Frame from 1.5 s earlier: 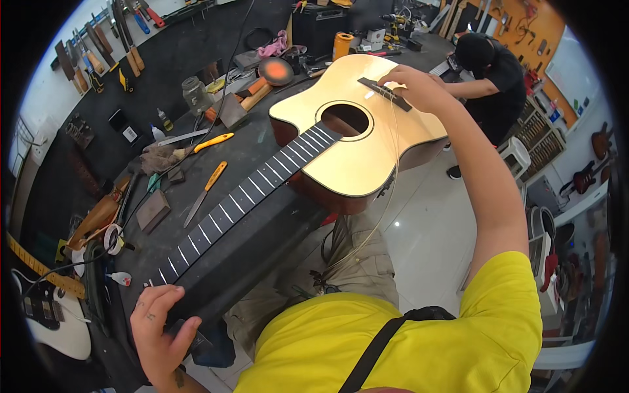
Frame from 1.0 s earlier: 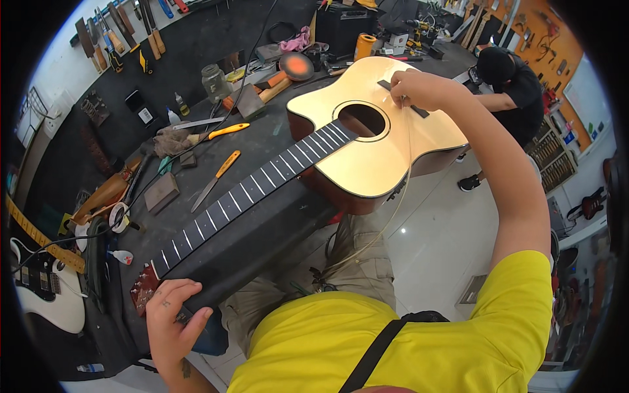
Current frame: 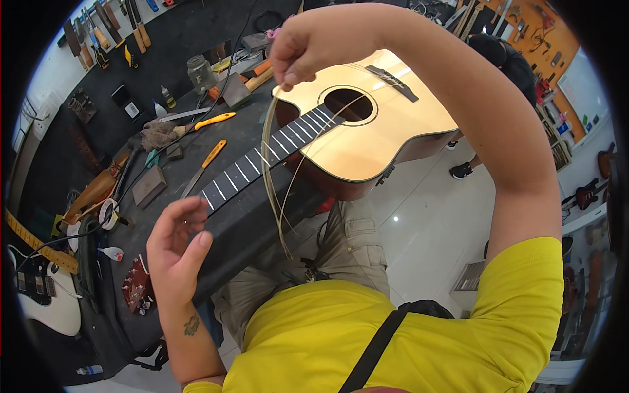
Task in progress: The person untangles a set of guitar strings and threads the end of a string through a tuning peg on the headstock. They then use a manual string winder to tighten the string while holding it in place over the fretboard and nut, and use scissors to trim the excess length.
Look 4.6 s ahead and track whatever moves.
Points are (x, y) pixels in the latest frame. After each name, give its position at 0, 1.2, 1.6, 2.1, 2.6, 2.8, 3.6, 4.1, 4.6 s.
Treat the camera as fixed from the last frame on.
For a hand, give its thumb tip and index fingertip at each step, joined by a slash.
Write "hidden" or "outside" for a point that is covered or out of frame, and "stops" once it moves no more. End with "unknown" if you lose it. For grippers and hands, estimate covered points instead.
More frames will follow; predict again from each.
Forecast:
thick bronze guitar string with curled end: (298, 170) (280, 212) (286, 231) (284, 215) (303, 229) (306, 229) (311, 205) (315, 221) (324, 210)
bunch of loose guitar strings: (275, 96) (212, 196) (212, 202) (217, 212) (217, 204) (213, 207) (202, 208) (207, 208) (207, 210)
left hand: (207, 236)/(196, 199) (197, 235)/(197, 210) (204, 234)/(201, 208) (201, 252)/(197, 225) (212, 243)/(211, 226) (213, 254)/(205, 224) (213, 268)/(195, 215) (218, 260)/(201, 229) (210, 266)/(197, 233)
right hand: (296, 86)/(291, 87) (305, 242)/(277, 228) (262, 274)/(254, 270) (283, 221)/(266, 218) (250, 296)/(246, 292) (248, 294)/(244, 290) (252, 270)/(259, 266) (254, 278)/(254, 275) (264, 268)/(268, 266)

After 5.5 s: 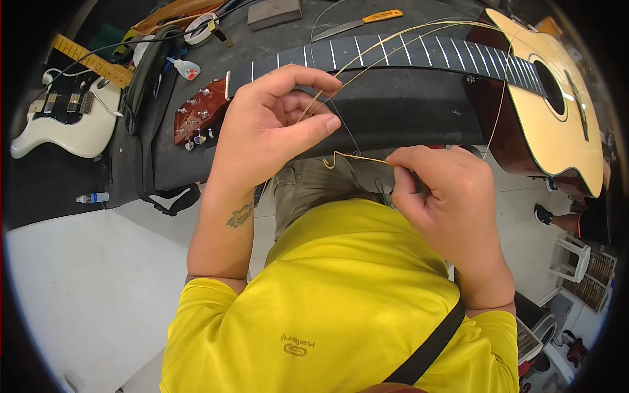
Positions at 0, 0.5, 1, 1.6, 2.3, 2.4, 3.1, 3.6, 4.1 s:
thick bronze guitar string with curled end: (486, 155) (485, 153) (496, 168) (524, 212) (524, 203) (522, 205) (524, 209) (521, 212) (515, 208)
bunch of loose guitar strings: (340, 75) (345, 93) (359, 101) (391, 74) (392, 55) (384, 50) (475, 121) stops
left hand: (330, 123)/(335, 86) (338, 131)/(333, 112) (340, 146)/(337, 135) (348, 131)/(350, 114) (343, 115)/(347, 98) (342, 114)/(344, 92) (383, 139)/(388, 125) (383, 132)/(386, 119) (364, 123)/(364, 102)
right hand: (405, 172)/(403, 166) (409, 176)/(405, 168) (419, 153)/(421, 144) (409, 124)/(393, 119) (405, 124)/(391, 117) (403, 125)/(389, 116) (418, 137)/(400, 120) (411, 138)/(406, 129) (406, 143)/(403, 133)

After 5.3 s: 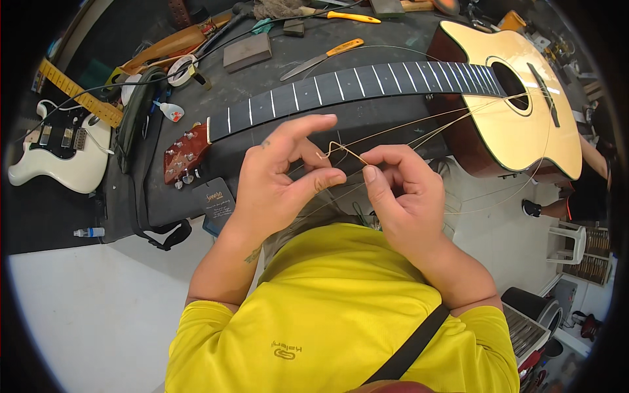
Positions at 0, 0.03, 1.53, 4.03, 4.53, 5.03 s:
thick bronze guitar string with curled end: (478, 210) (478, 210) (465, 216) hidden hidden (518, 44)
left hand: (337, 177)/(327, 122) (337, 179)/(330, 124) (345, 174)/(343, 165) (317, 26)/(328, 15) (569, 150)/(560, 136) (525, 12)/(509, 31)
right hand: (366, 173)/(365, 161) (365, 173)/(364, 161) (354, 171)/(352, 163) unknown

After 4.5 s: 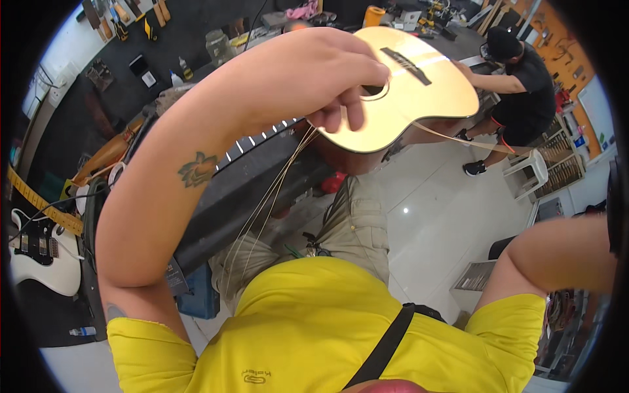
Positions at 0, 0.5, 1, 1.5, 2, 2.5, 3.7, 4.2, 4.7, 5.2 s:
thick bronze guitar string with curled end: hidden (265, 71) (226, 111) (209, 156) (183, 159) (249, 139) (477, 150) (491, 161) (495, 170) (417, 185)
bunch of loose guitar strings: (293, 159) (293, 159) (293, 159) (293, 159) (293, 159) (293, 159) (293, 159) (274, 171) (188, 62) (181, 133)
left hand: (375, 99)/(375, 94) (247, 48)/(263, 64) (224, 94)/(244, 105) (209, 152)/(231, 142) (179, 147)/(218, 150) (199, 133)/(238, 137) (259, 170)/(271, 171) (274, 186)/(269, 173) (120, 99)/(126, 99) (152, 144)/(155, 130)

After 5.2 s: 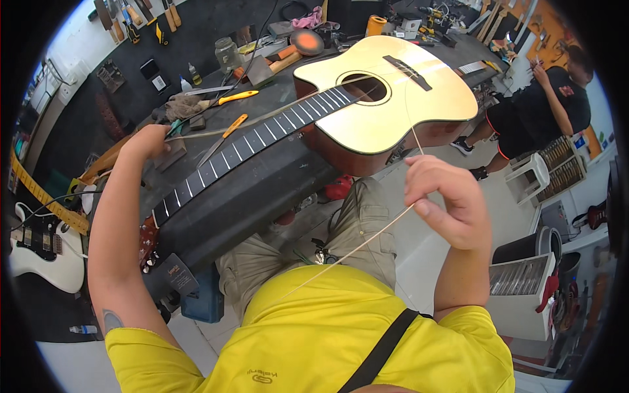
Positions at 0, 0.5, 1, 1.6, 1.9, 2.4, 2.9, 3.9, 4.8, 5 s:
thick bronze guitar string with curled end: (425, 182) (401, 182) (403, 185) (383, 179) (313, 180) (255, 162) (255, 163) (266, 152) (199, 172) (196, 177)
bunch of loose guitar strings: (192, 136) (222, 126) (222, 117) (220, 128) stops
left hand: (162, 145)/(165, 132) (209, 148)/(213, 132) (212, 125)/(209, 123) (171, 132)/(172, 116) (217, 247)/(224, 214) (146, 243)/(147, 239) (145, 238)/(144, 240) (144, 237)/(145, 235) (141, 253)/(132, 239) (147, 256)/(141, 248)
right hand: (418, 204)/(417, 198) (391, 203)/(389, 197) (391, 208)/(391, 202) (370, 199)/(369, 192) (307, 180)/(306, 172) (261, 166)/(260, 155) (284, 151)/(276, 138) (425, 83)/(426, 77) (154, 215)/(151, 213) (154, 224)/(154, 219)

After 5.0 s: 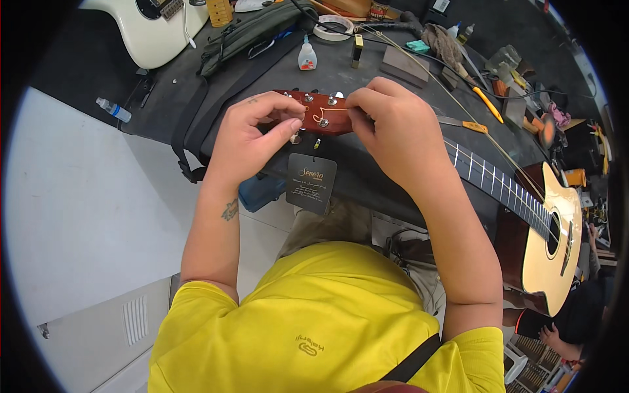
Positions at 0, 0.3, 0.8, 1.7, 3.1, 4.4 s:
thick bronze guitar string with curled end: (458, 151) (455, 148) (463, 153) (481, 155) (468, 153) (460, 151)
left hand: (298, 126)/(302, 112) (309, 121)/(311, 111) (289, 128)/(291, 111) (332, 110)/(335, 99) (308, 120)/(313, 113) (308, 118)/(311, 109)
right hand: (355, 114)/(359, 111) (333, 108)/(339, 106) (335, 120)/(339, 114) (358, 99)/(358, 95) (347, 115)/(335, 109) (343, 121)/(337, 115)

